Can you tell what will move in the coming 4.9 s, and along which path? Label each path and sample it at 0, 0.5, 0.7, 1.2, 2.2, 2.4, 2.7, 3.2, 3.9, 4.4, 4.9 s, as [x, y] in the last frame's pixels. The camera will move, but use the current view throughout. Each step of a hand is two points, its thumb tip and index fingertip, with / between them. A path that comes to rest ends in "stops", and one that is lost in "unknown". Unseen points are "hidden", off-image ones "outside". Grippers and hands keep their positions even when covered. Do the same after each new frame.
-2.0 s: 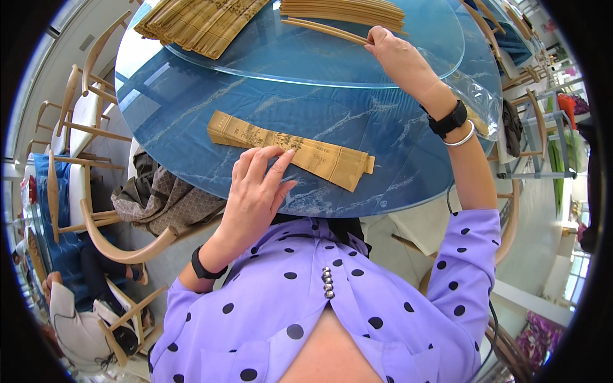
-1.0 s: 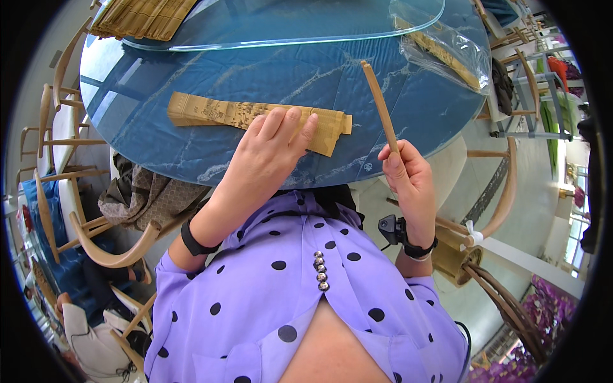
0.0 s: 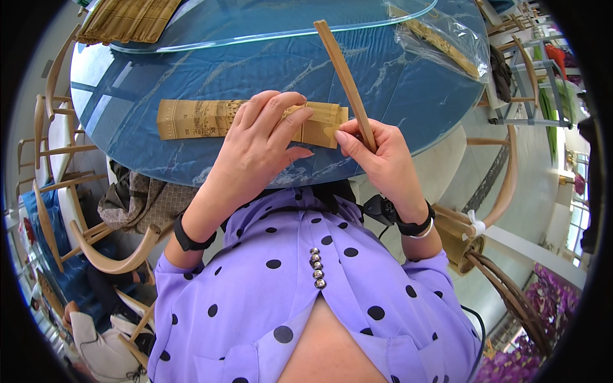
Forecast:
pair of wooden chopsticks: [354, 101] [347, 107] [341, 112] [330, 113] [383, 150] [387, 152] [384, 155] [364, 152] [303, 132] [314, 143] [291, 137]
printed gold paper chopstick sleeve: [243, 119] [240, 131] [234, 148] [235, 140] [220, 138] [219, 137] [219, 134] [219, 131] [168, 77] [219, 94] [159, 103]
left hand: [305, 150]/[311, 110] [320, 180]/[322, 131] [319, 195]/[316, 139] [320, 184]/[311, 148] [301, 161]/[287, 129] [301, 160]/[285, 128] [298, 161]/[285, 128] [307, 151]/[288, 115] [207, 120]/[264, 101] [261, 118]/[298, 115] [176, 111]/[208, 99]
right hand: [337, 136]/[335, 138] [328, 156]/[319, 156] [328, 166]/[316, 165] [316, 170]/[320, 169] [385, 169]/[406, 138] [386, 169]/[405, 135] [381, 171]/[396, 139] [367, 165]/[377, 138] [325, 173]/[337, 135] [332, 169]/[338, 142] [352, 179]/[353, 149]

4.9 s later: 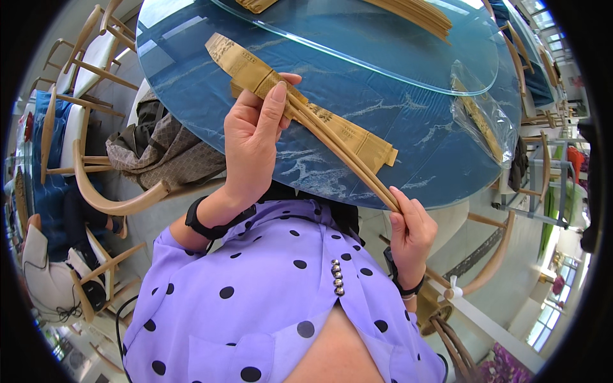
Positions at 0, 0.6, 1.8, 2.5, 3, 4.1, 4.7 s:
pair of wooden chopsticks: [347, 155] [356, 175] [353, 182] [356, 184] [357, 187] [359, 191] [363, 197]
printed gold paper chopstick sleeve: [247, 69] [274, 71] [272, 73] [275, 81] [275, 86] [270, 85] [270, 90]
left hand: [279, 84]/[308, 90] [301, 103]/[330, 115] [297, 103]/[325, 118] [301, 107]/[329, 122] [303, 112]/[331, 127] [271, 89]/[305, 108] [269, 102]/[299, 119]
right hand: [385, 209]/[394, 185] [378, 225]/[388, 208] [372, 225]/[381, 209] [371, 220]/[381, 204] [370, 217]/[379, 202] [364, 212]/[373, 197] [365, 211]/[371, 197]

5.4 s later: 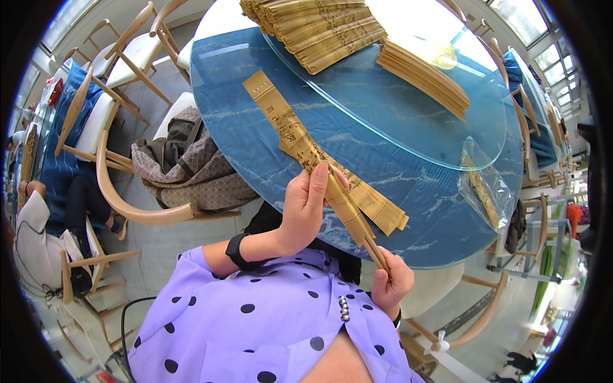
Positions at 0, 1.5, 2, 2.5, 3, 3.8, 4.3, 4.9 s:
pair of wooden chopsticks: [375, 254] [382, 259] [380, 258] [374, 255] [370, 255] [357, 250] [354, 232] hidden
printed gold paper chopstick sleeve: [308, 155] [310, 166] [314, 169] [309, 163] [309, 161] [302, 157] [339, 140] [340, 131]
left hand: [317, 162]/[343, 183] [312, 166]/[340, 184] [321, 175]/[344, 192] [311, 159]/[334, 176] [302, 156]/[331, 177] [297, 143]/[322, 161] [338, 150]/[356, 167] [341, 160]/[352, 181]
right hand: [378, 261]/[379, 252] [392, 263]/[388, 274] [385, 259]/[382, 270] [372, 263]/[371, 271] [368, 261]/[369, 271] [356, 256]/[355, 257] [349, 241]/[354, 237] [334, 252]/[340, 238]

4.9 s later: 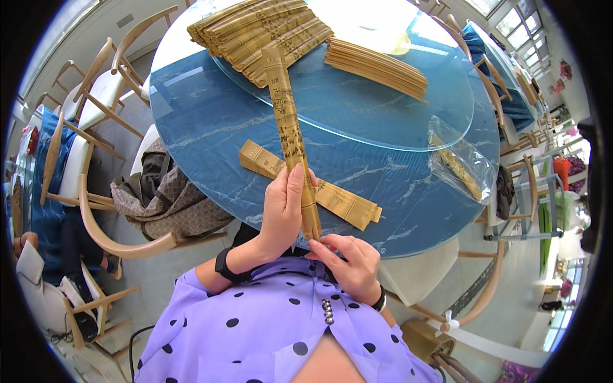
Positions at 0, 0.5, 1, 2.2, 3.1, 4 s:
printed gold paper chopstick sleeve: [291, 139] [295, 146] [291, 147] [312, 151] [309, 150] [249, 13]
left hand: [296, 168]/[313, 185] [301, 178]/[316, 194] [297, 175]/[311, 191] [313, 178]/[320, 198] [309, 179]/[316, 199] [243, 22]/[241, 18]
right hand: [310, 256]/[311, 242] [312, 255]/[315, 243] [320, 252]/[317, 245] [323, 245]/[320, 240] [319, 246]/[310, 234] [383, 148]/[389, 138]

